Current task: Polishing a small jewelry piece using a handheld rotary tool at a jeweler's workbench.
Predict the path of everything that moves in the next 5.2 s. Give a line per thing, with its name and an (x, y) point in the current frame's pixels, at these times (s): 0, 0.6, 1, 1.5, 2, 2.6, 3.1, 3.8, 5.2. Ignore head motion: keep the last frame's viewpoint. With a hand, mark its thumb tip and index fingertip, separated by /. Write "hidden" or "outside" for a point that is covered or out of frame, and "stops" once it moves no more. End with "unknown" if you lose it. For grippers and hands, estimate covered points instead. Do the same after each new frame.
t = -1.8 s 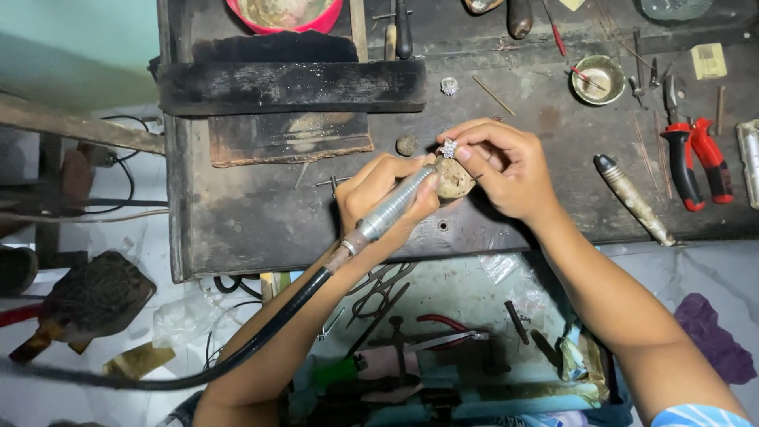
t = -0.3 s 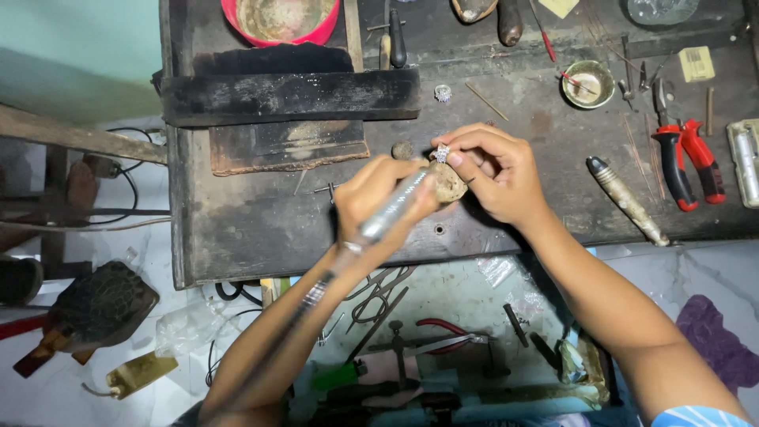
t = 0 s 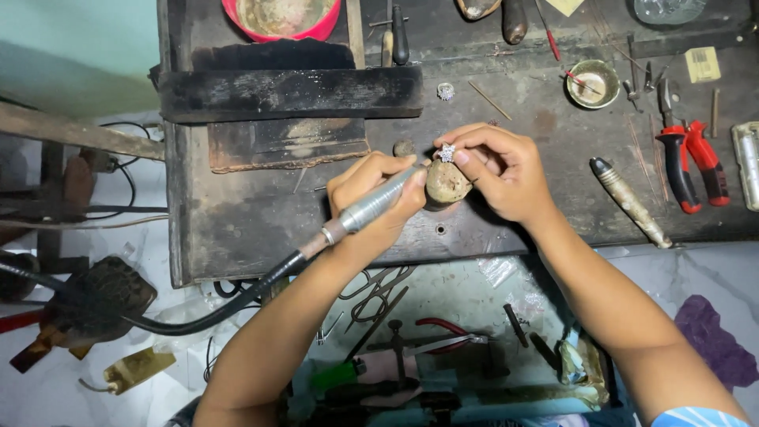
silver rotary tool handpiece with black flexible shaft: (374, 204) (388, 220) (401, 225) (401, 225) (396, 206) (379, 205) (373, 204) (378, 198) (364, 190)
left hand: (425, 171)/(414, 164) (436, 189)/(421, 174) (442, 196)/(428, 183) (440, 195)/(428, 183) (441, 177)/(428, 173) (435, 178)/(424, 171) (426, 170)/(415, 165) (435, 170)/(419, 164) (420, 160)/(412, 159)

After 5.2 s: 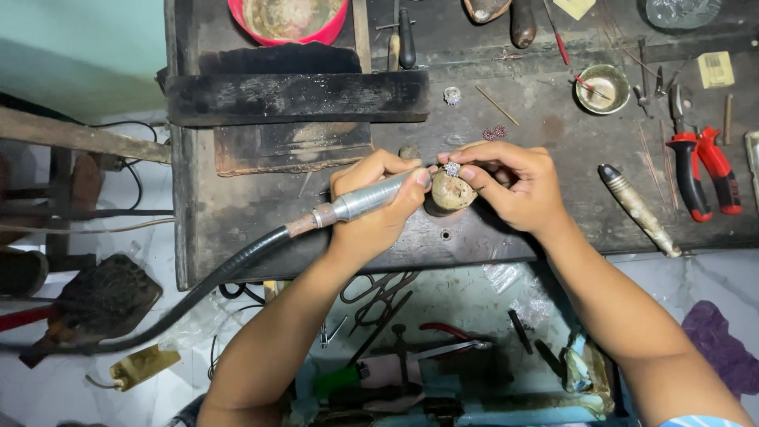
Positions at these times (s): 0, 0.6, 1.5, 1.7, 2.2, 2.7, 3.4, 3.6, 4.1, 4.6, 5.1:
silver rotary tool handpiece with black flexible shaft: (369, 198) (386, 211) (365, 198) (368, 196) (368, 197) (368, 199) (367, 199) (370, 198) (418, 208) (368, 176) (376, 212)
left hand: (425, 168)/(417, 167) (440, 178)/(427, 173) (420, 170)/(415, 170) (422, 169)/(415, 168) (423, 168)/(417, 165) (423, 168)/(417, 165) (423, 169)/(417, 167) (425, 168)/(420, 166) (450, 175)/(437, 180) (430, 155)/(421, 169) (431, 182)/(417, 175)

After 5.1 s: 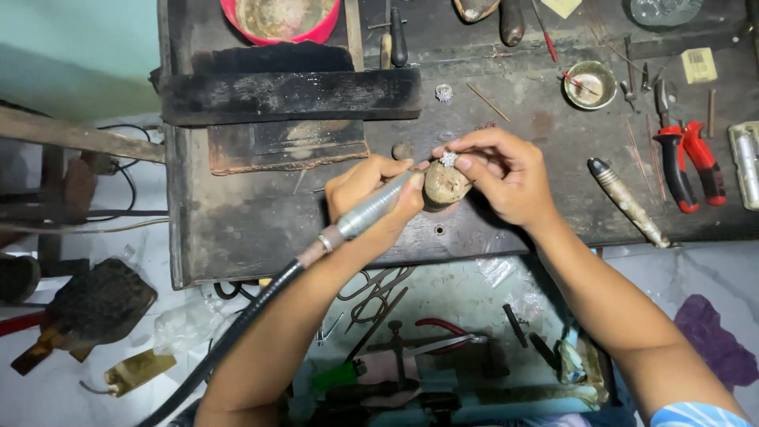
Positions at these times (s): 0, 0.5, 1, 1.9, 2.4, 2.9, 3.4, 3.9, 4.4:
silver rotary tool handpiece with black flexible shaft: (370, 209) (382, 213) (404, 226) (425, 234) (440, 234) (418, 233) (396, 226) (397, 226) (424, 225)
left hand: (424, 178)/(410, 172) (429, 191)/(412, 174) (438, 197)/(424, 191) (446, 195)/(434, 192) (447, 189)/(438, 184) (443, 195)/(429, 191) (433, 194)/(416, 188) (434, 191)/(418, 186) (444, 186)/(432, 189)
right hand: (444, 164)/(443, 152) (453, 159)/(450, 137) (449, 159)/(444, 148) stops

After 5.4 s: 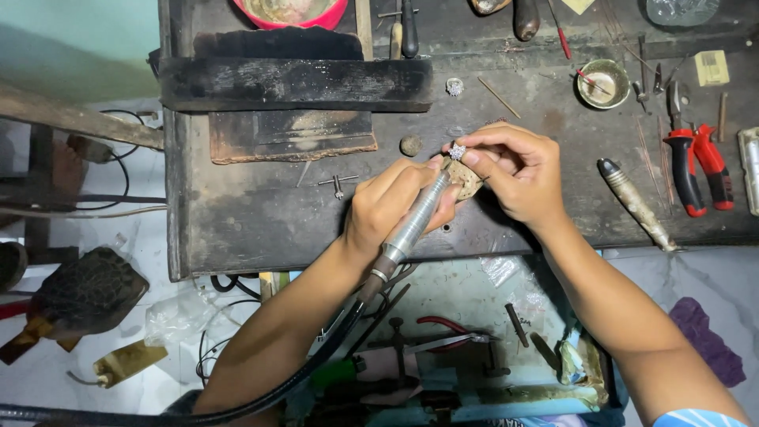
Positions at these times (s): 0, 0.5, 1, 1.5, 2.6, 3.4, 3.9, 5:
silver rotary tool handpiece with black flexible shaft: (414, 222) (415, 222) (423, 221) (436, 221) (420, 224) (445, 230) (407, 219) (415, 219)
left hand: (448, 185)/(438, 179) (446, 182)/(438, 178) (449, 181)/(440, 177) (460, 186)/(448, 176) (447, 187)/(438, 179) (465, 193)/(450, 176) (446, 183)/(433, 177) (442, 177)/(436, 175)

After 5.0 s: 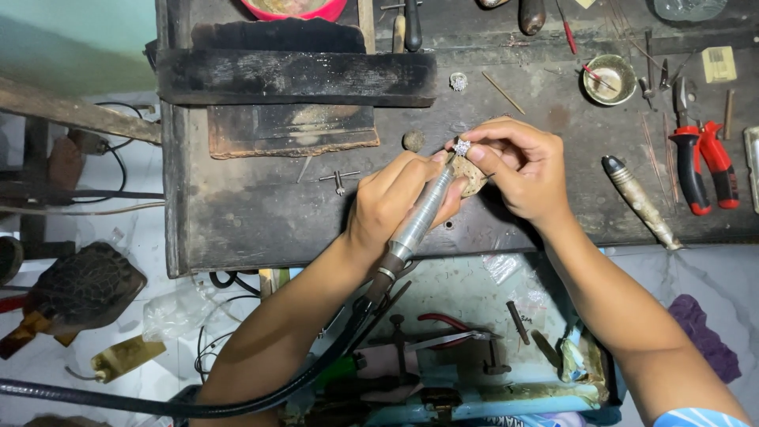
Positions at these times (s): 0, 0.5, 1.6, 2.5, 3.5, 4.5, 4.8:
silver rotary tool handpiece with black flexible shaft: (419, 217) (435, 220) (416, 215) (420, 213) (404, 210) (432, 222) (440, 221)

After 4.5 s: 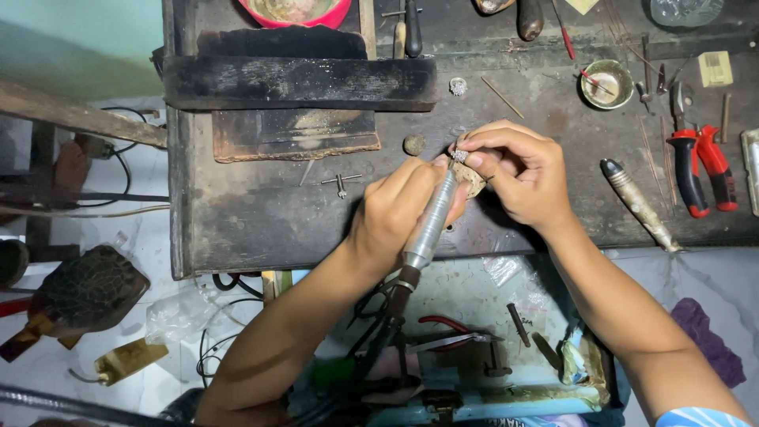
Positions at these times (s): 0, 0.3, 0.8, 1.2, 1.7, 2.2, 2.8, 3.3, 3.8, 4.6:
silver rotary tool handpiece with black flexible shaft: (431, 224) (438, 223) (419, 218) (397, 210) (406, 213) (410, 214) (413, 216) (426, 217) (400, 212) (404, 215)
left hand: (455, 182)/(444, 178) (458, 181)/(450, 177) (454, 183)/(439, 179) (451, 180)/(431, 165) (450, 188)/(435, 164) (453, 189)/(429, 184) (453, 186)/(432, 184) (449, 175)/(438, 187) (450, 182)/(426, 184) (450, 188)/(426, 183)
right hand: (462, 152)/(463, 149) (462, 152)/(461, 149) (461, 154)/(462, 149) (462, 154)/(463, 144) (464, 150)/(459, 137) (463, 153)/(462, 142) (463, 155)/(471, 160) (461, 158)/(470, 164) (460, 156)/(465, 154) (461, 159)/(467, 158)

